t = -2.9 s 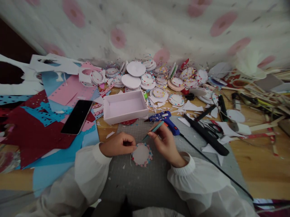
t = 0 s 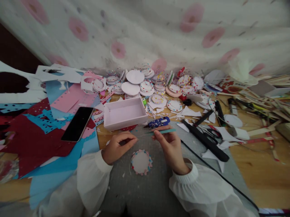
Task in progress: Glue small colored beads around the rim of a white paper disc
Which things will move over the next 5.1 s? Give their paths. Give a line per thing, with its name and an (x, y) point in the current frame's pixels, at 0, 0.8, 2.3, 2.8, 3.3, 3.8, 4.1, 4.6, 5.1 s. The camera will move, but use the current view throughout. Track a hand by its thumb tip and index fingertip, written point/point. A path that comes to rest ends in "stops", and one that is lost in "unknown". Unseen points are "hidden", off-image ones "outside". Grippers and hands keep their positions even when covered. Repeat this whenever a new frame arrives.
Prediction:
teal tweezers: (160, 132) (151, 136) (185, 126) (168, 134) (172, 131) (182, 128) (172, 136) (163, 141) (157, 135)
left hand: (136, 139)/(137, 142) (128, 132)/(126, 132) (130, 135)/(129, 136) (133, 138)/(131, 139) (136, 138)/(135, 139) (132, 136)/(135, 133) (133, 139)/(132, 138) (138, 141)/(138, 138) (138, 137)/(138, 136)
right hand: (155, 131)/(157, 131) (144, 134)/(142, 133) (179, 123)/(181, 125) (161, 132)/(164, 133) (166, 128)/(168, 129) (175, 125)/(175, 127) (169, 134)/(169, 135) (160, 140)/(160, 140) (154, 135)/(155, 135)

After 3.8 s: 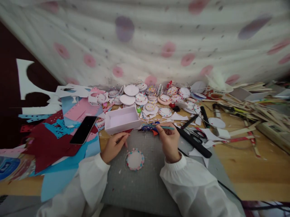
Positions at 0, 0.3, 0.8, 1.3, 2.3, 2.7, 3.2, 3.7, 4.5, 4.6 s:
teal tweezers: (163, 127) (155, 133) (148, 136) (146, 134) (149, 134) (148, 135) (145, 136) (146, 135) (134, 145) (130, 146)
left hand: (127, 136)/(130, 135) (127, 138)/(127, 138) (130, 139)/(131, 137) (132, 137)/(132, 137) (130, 136)/(131, 137) (131, 138)/(132, 138) (132, 138)/(134, 138) (132, 138)/(133, 138) (130, 136)/(130, 142) (129, 135)/(129, 141)
right hand: (157, 125)/(159, 126) (152, 131)/(153, 132) (145, 136)/(146, 136) (142, 134)/(145, 134) (145, 133)/(146, 133) (143, 135)/(145, 135) (142, 134)/(144, 136) (142, 135)/(143, 136) (137, 147)/(129, 143) (142, 142)/(136, 137)

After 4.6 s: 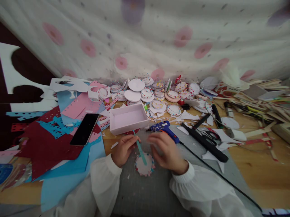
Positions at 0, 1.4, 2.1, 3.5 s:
teal tweezers: (140, 149) (133, 152) stops
right hand: (153, 145)/(147, 139) (163, 135)/(168, 130) (164, 135)/(168, 130) (161, 133)/(162, 129)

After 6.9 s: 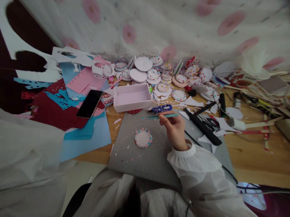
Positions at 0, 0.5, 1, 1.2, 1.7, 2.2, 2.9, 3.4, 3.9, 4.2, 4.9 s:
teal tweezers: (161, 117) (162, 116) (163, 117) (161, 116) (160, 115) (157, 117) (156, 118) (157, 117) (155, 117) (158, 116) (158, 117)
right hand: (159, 115)/(160, 116) (159, 115)/(160, 115) (161, 115)/(161, 116) (160, 115)/(160, 116) (157, 114)/(158, 116) (155, 115)/(156, 117) stops

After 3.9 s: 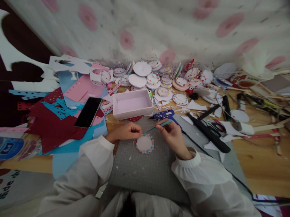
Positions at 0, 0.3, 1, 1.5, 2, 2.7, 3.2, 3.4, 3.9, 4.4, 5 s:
teal tweezers: (159, 126) (161, 125) (161, 126) (159, 127) (162, 126) (169, 120) (169, 120) (169, 122) (168, 124) (154, 119) (148, 118)
left hand: (141, 137)/(138, 139) (142, 137)/(138, 139) (142, 137)/(137, 139) (142, 137)/(137, 139) (142, 136)/(137, 139) (133, 116)/(134, 106) (135, 124)/(136, 119) stops
right hand: (156, 125)/(158, 126) (158, 124)/(159, 125) (158, 124)/(159, 125) (156, 127)/(158, 127) (158, 126)/(159, 126) (169, 119)/(169, 118) (168, 120)/(171, 120) (168, 120)/(171, 120) (165, 123)/(168, 123) (153, 119)/(152, 119) (147, 117)/(146, 118)

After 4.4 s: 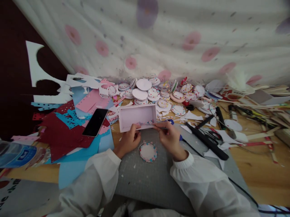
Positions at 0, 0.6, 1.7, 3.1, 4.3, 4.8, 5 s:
teal tweezers: (157, 127) (151, 126) (165, 136) (151, 144) (139, 143) stops
left hand: (139, 133)/(140, 128) (139, 134)/(141, 128) (145, 136)/(147, 136) (145, 133)/(145, 136) (143, 135)/(139, 139) (145, 137)/(140, 141) (145, 137)/(140, 140)
right hand: (156, 126)/(155, 126) (150, 125)/(149, 126) (162, 134)/(165, 136) (153, 145)/(147, 147) (168, 130)/(176, 125) (168, 132)/(175, 127) (169, 132)/(175, 128)

